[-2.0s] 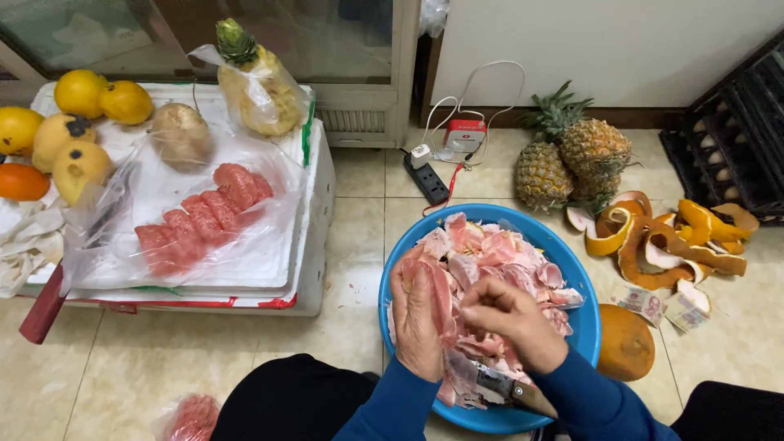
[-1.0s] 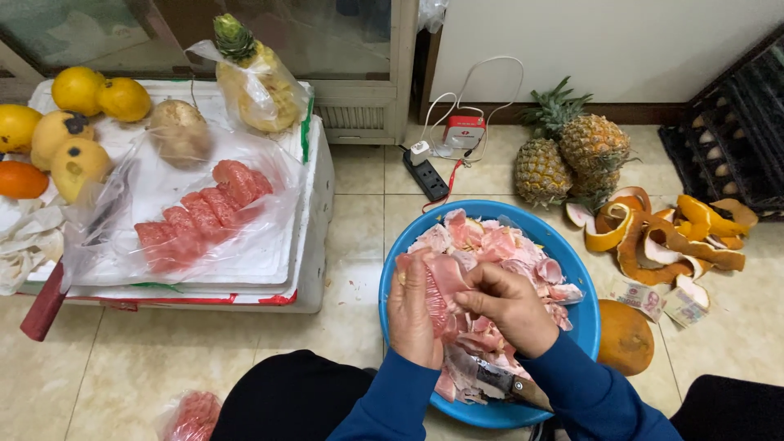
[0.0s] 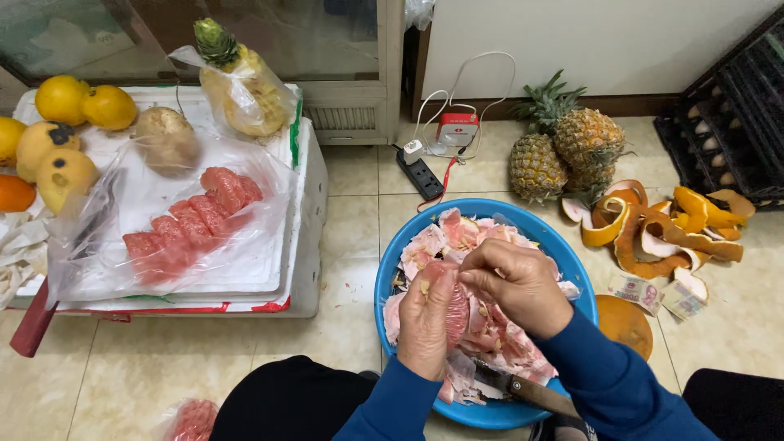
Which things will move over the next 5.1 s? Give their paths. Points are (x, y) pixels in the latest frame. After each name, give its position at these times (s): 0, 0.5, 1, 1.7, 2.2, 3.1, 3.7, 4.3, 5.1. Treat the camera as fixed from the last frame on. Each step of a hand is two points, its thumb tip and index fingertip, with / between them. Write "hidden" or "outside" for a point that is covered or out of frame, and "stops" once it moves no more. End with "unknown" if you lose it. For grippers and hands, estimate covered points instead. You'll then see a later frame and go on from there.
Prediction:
pink pomelo segment: (451, 306) (441, 299) (422, 294) (414, 294) (437, 303) (403, 287) (420, 291) (429, 288) (451, 296)
left hand: (447, 279)/(455, 271) (432, 277)/(442, 266) (401, 268)/(415, 257) (384, 257)/(414, 247) (422, 272)/(438, 257) (406, 268)/(393, 241) (421, 272)/(417, 242) (399, 272)/(423, 242) (441, 282)/(440, 259)
right hand: (464, 278)/(468, 275) (469, 265)/(470, 260) (486, 270)/(487, 269) (520, 337)/(530, 339) (455, 311)/(459, 299) (490, 304)/(498, 311) (467, 325)/(474, 322) (435, 291)/(442, 282) (475, 281)/(471, 282)

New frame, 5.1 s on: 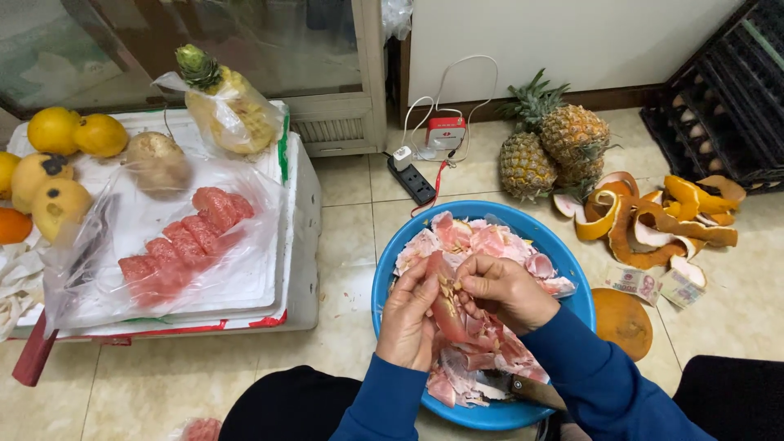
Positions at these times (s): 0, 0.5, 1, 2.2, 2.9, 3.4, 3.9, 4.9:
pink pomelo segment: (443, 298) (436, 295) (429, 294) (418, 306) (417, 298) (413, 300) (415, 298) (392, 300)
left hand: (432, 284)/(431, 262) (438, 286)/(421, 259) (436, 286)/(419, 260) (413, 291)/(406, 267) (406, 287)/(412, 263) (396, 277)/(396, 259) (416, 278)/(410, 261) (377, 293)/(380, 269)
right hand: (465, 281)/(462, 282) (457, 286)/(460, 283) (451, 293)/(456, 291) (446, 308)/(442, 292) (440, 308)/(438, 291) (438, 310)/(437, 298) (430, 316)/(434, 305) (424, 323)/(419, 318)

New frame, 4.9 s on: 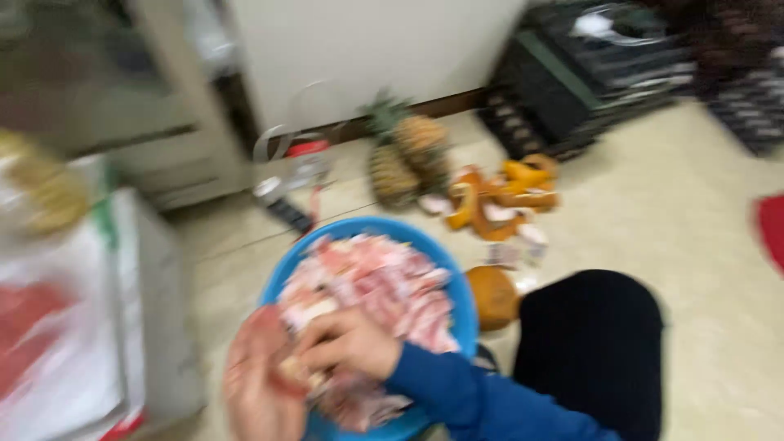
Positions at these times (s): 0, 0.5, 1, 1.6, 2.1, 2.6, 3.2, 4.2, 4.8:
pink pomelo segment: (274, 349) (275, 338) (276, 328) (291, 343) (288, 353) (287, 357) (288, 350) stops
knife with brown wooden handle: (392, 399) (392, 399) (392, 399) (392, 399) (392, 399) (420, 391) (424, 392) (329, 422) (260, 433)
right hand: (307, 364)/(303, 360) (314, 343)/(307, 333) (320, 363)/(314, 358) (334, 353)/(330, 345) (373, 360)/(375, 351) (439, 385)/(405, 356) (450, 394)/(405, 351) (372, 416)/(353, 352) (336, 413)/(310, 357)

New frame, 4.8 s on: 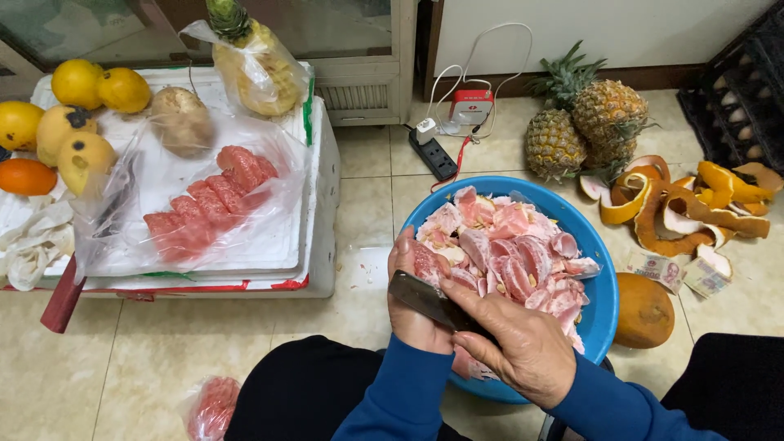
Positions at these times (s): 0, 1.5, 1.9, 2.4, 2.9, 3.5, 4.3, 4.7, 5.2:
knife with brown wooden handle: (483, 326) (482, 334) (494, 336) (483, 338) (481, 331) (523, 314) (506, 345) (491, 328) (494, 327)
left hand: (403, 249)/(410, 228) (379, 256)/(392, 224) (391, 249)/(415, 221) (389, 253)/(401, 220) (394, 253)/(400, 225) (384, 247)/(394, 220) (384, 249)/(387, 222) (395, 250)/(395, 228) (393, 251)/(398, 229)
right hand: (462, 343)/(450, 284) (460, 347)/(448, 290) (486, 319)/(454, 285) (465, 342)/(449, 279) (465, 338)/(452, 283) (506, 299)/(491, 246) (479, 363)/(467, 293) (464, 348)/(452, 279) (468, 346)/(456, 278)

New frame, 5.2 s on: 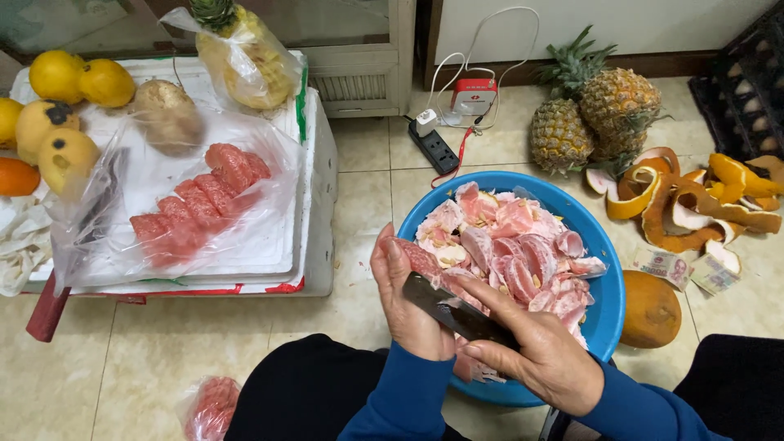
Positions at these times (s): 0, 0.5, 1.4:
pink pomelo segment: (420, 269) (438, 278) (428, 276)
knife with brown wooden handle: (497, 336) (547, 315) (509, 338)
left hand: (390, 253)/(395, 228) (407, 246)/(418, 221) (381, 256)/(408, 218)
right hand: (470, 354)/(457, 281) (517, 288)/(491, 235) (528, 282)/(504, 248)

